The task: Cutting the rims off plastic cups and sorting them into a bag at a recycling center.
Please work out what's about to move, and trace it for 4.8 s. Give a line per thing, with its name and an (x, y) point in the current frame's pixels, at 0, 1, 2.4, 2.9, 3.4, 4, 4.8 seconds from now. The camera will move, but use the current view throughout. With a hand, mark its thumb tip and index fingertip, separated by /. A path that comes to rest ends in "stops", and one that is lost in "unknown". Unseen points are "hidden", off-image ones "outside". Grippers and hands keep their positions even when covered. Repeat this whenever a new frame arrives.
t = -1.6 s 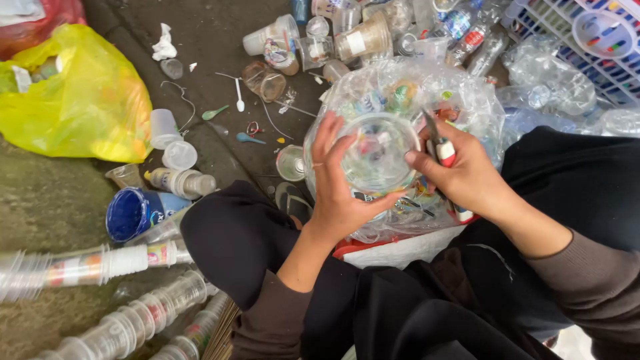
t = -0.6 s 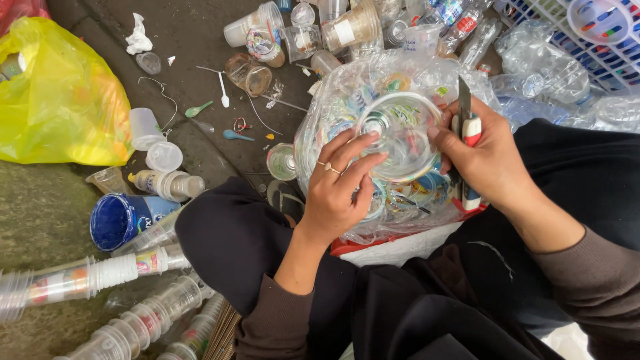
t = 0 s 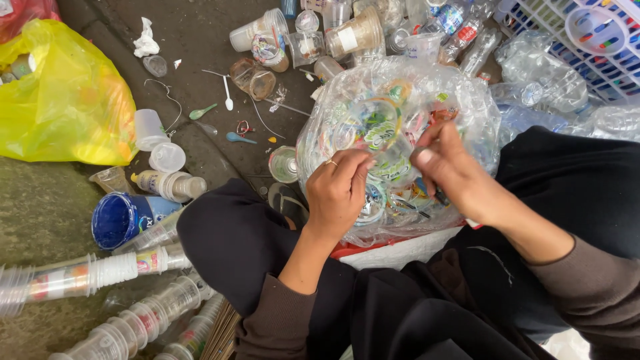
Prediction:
red, white and black utility knife: (442, 180) (413, 152) (434, 175) (436, 177) (435, 179) (422, 170) (440, 176)
clear plastic cup with green logo and yellowish rim: (372, 135) (352, 126) (340, 130) (342, 136) (342, 142) (326, 135) (335, 132)
left hand: (368, 162)/(366, 155) (368, 161)/(364, 157) (354, 161)/(353, 163) (363, 169)/(360, 169) (369, 171)/(365, 172) (351, 159)/(345, 155) (361, 163)/(360, 158)
right hand: (422, 156)/(424, 151) (401, 174)/(412, 166) (386, 183)/(403, 161) (378, 179)/(399, 158) (378, 178)/(403, 165) (379, 176)/(393, 151) (383, 180)/(402, 151)

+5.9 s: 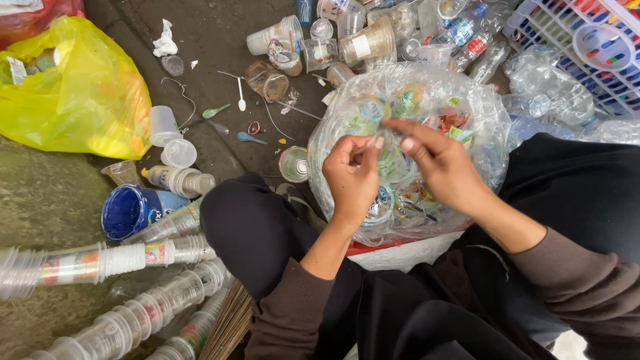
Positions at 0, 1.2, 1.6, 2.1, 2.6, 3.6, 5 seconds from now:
red, white and black utility knife: (430, 160) (442, 163) (459, 160) (439, 162) (454, 167) (445, 177) (448, 190)
clear plastic cup with green logo and yellowish rim: (362, 130) (367, 138) (368, 130) (373, 170) (375, 185) (388, 200) (383, 201)
left hand: (379, 140)/(375, 144) (391, 170)/(389, 169) (402, 171)/(392, 150) (393, 217)/(370, 129) (387, 232)/(376, 141) (382, 217)/(386, 154) (379, 249)/(396, 169)
right hand: (402, 142)/(389, 123) (399, 166)/(419, 145) (416, 166)/(414, 118) (433, 174)/(422, 131) (427, 185)/(417, 139) (442, 192)/(424, 144) (441, 206)/(434, 176)

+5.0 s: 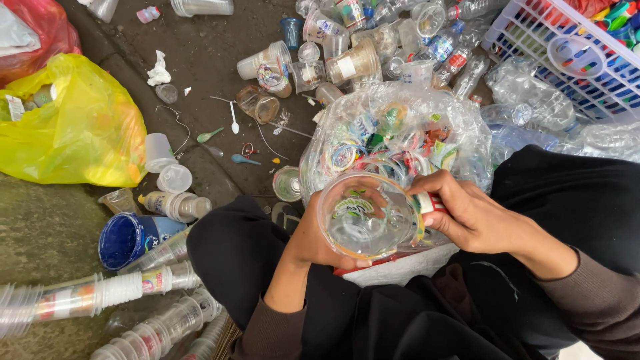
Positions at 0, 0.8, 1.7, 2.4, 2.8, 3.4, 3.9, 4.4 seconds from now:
red, white and black utility knife: (428, 203) (429, 201) (466, 197) (427, 200) (422, 187) (424, 193) (424, 206) (422, 209)
clear plastic cup with green logo and yellowish rim: (367, 216) (364, 206) (375, 198) (368, 210) (367, 197) (364, 218) (363, 211) (360, 230)
left hand: (365, 263)/(378, 184) (372, 248)/(367, 172) (377, 235)/(358, 162) (365, 250)/(372, 174) (384, 240)/(360, 161) (356, 243)/(379, 181) (362, 252)/(367, 176) (347, 254)/(382, 196)
right hand: (422, 218)/(414, 190) (420, 219)/(412, 178) (426, 209)/(403, 161) (418, 214)/(398, 177) (413, 200)/(402, 165) (415, 205)/(399, 173) (413, 222)/(395, 172) (412, 224)/(393, 186)

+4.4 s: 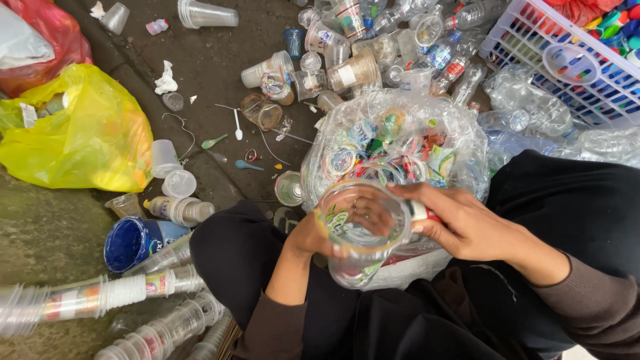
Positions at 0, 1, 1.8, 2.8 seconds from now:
red, white and black utility knife: (421, 211) (426, 201) (423, 204) (437, 203)
clear plastic cup with green logo and yellowish rim: (360, 232) (371, 220) (368, 237) (394, 264)
left hand: (347, 255)/(382, 199) (354, 249)/(378, 182) (353, 267)/(397, 208) (376, 277)/(437, 244)
right hand: (411, 226)/(393, 189) (421, 215)/(404, 180) (415, 220)/(401, 187) (414, 176)/(396, 168)

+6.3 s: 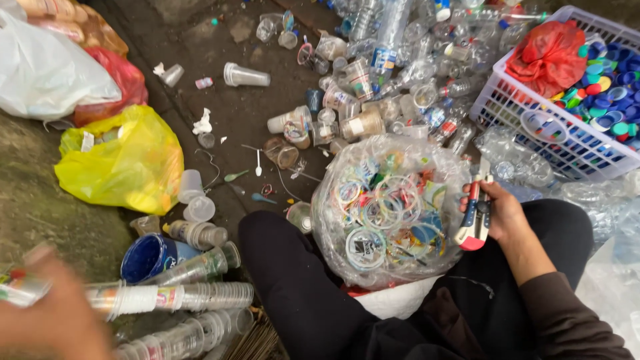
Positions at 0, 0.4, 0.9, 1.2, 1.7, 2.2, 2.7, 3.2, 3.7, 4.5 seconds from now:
red, white and black utility knife: (476, 208) (549, 199) (524, 215) (515, 212) (504, 210) (512, 213) (500, 208) (440, 219) (441, 223) (472, 223)
short stack of green-printed plastic cups: (300, 216) (300, 216) (300, 216) (300, 216) (300, 216) (303, 235) (285, 164) (371, 208) (373, 219) (271, 228)
right hand: (483, 182)/(471, 185) (555, 174)/(539, 167) (526, 188)/(513, 181) (518, 187)/(506, 179) (506, 187)/(496, 179) (512, 189)/(503, 180) (492, 188)/(492, 190) (425, 210)/(419, 182) (422, 222)/(415, 197) (493, 185)/(477, 193)

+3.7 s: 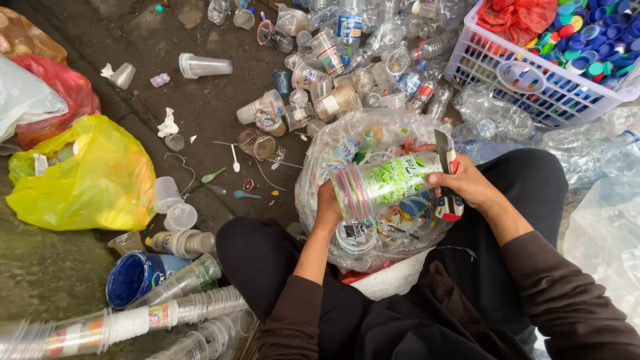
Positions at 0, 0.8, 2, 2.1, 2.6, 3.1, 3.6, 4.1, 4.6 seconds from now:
red, white and black utility knife: (448, 178) (479, 176) (482, 174) (480, 174) (480, 171) (431, 217) (415, 196) (405, 198) (406, 200)
short stack of green-printed plastic cups: (385, 185) (268, 197) (286, 202) stops
clear plastic cup with blue-edged rim: hidden (449, 128) (448, 134) (447, 133) (458, 122) (387, 173) (368, 179) (368, 175) (363, 177)
left hand: (356, 185)/(355, 175) (274, 208)/(273, 219) (290, 208)/(288, 222) (290, 208)/(286, 221) (267, 170)/(251, 177) (370, 199)/(366, 193) (384, 200)/(351, 175) (378, 197)/(383, 189) (370, 197)/(376, 186)
right hand: (428, 179)/(419, 152) (505, 133)/(485, 142) (499, 140)/(477, 149) (499, 139)/(477, 148) (510, 131)/(473, 130) (426, 170)/(409, 189) (418, 184)/(406, 179) (406, 197)/(397, 194) (402, 199)/(406, 200)

